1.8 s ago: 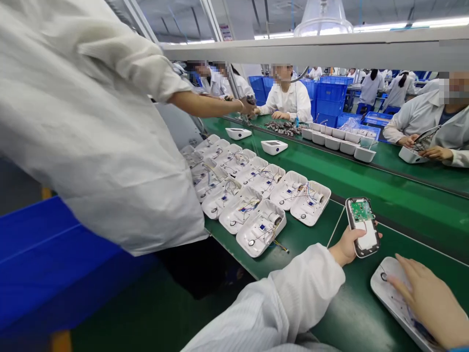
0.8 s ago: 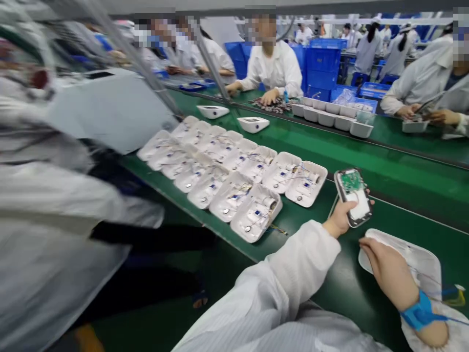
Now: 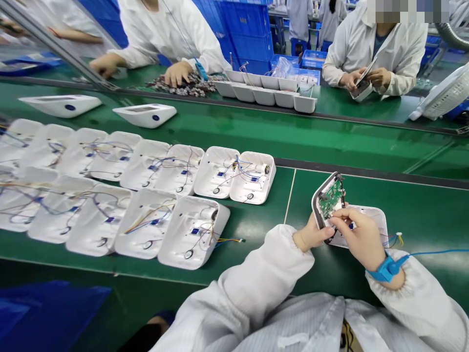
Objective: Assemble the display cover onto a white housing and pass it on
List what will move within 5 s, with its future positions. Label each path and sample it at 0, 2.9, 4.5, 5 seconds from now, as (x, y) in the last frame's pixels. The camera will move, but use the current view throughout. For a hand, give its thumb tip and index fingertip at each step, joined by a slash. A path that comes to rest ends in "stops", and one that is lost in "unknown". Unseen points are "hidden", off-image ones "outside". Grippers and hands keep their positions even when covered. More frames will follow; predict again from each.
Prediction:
right hand: (333, 217)/(331, 220) (379, 219)/(368, 219) (342, 207)/(343, 209) (340, 206)/(336, 186)

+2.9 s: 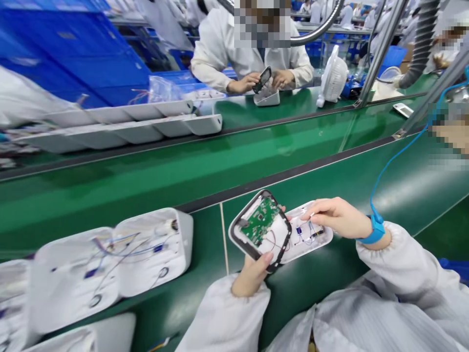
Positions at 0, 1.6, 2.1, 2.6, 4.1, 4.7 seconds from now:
white display cover with circuit board: hidden hidden (263, 234) (268, 233) hidden (274, 225)
right hand: (305, 221)/(298, 224) (277, 223)/(280, 223) (273, 223)/(262, 205) (280, 230)/(281, 233) (288, 214)/(293, 217) (291, 234)/(285, 240)

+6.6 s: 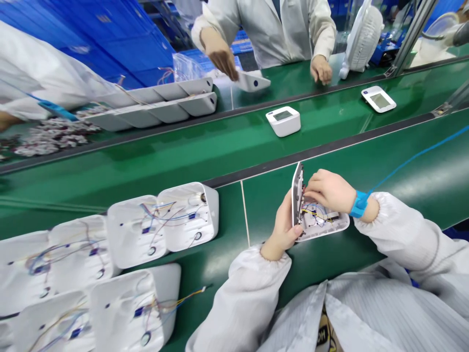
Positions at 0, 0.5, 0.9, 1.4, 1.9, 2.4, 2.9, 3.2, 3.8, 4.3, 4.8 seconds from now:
white display cover with circuit board: (298, 200) (303, 201) (303, 201) (306, 201) (322, 210) (326, 210) (321, 202) (320, 210) (326, 208) (327, 205) (332, 204)
white housing with wires: (321, 216) (321, 216) (321, 216) (321, 216) (332, 219) (337, 214) (330, 208) (326, 213) (323, 217) (323, 221) (323, 224)
left hand: (302, 230)/(300, 188) (306, 234)/(301, 188) (308, 234)/(302, 188) (311, 235)/(303, 190) (318, 238)/(320, 199) (328, 252)/(327, 194) (338, 224)/(314, 192) (313, 184)/(293, 165) (315, 179)/(307, 170) (333, 187)/(314, 166) (342, 232)/(330, 190)
right hand: (304, 194)/(307, 197) (311, 210)/(312, 213) (312, 208)/(311, 213) (314, 202)/(319, 205) (325, 198)/(319, 197) (338, 188)/(329, 194) (333, 211)/(334, 187) (332, 209)/(326, 186) (331, 178)/(329, 181) (338, 175)/(345, 186) (327, 228)/(311, 198)

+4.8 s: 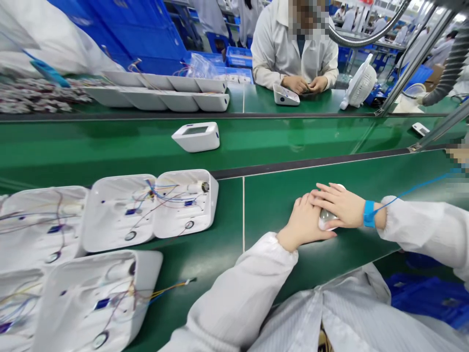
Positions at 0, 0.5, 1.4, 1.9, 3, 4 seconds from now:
white display cover with circuit board: (328, 208) (325, 205) (339, 205) (340, 199) hidden (299, 130)
white housing with wires: (328, 215) (326, 213) (337, 213) (337, 207) hidden (299, 138)
left hand: (334, 236)/(326, 197) (334, 236)/(325, 197) (327, 226)/(316, 190) (312, 199)/(302, 185) (303, 195)/(299, 182) (301, 194)/(303, 190)
right hand: (323, 229)/(310, 201) (319, 227)/(307, 200) (336, 176)/(332, 172) (350, 193)/(340, 183) unknown

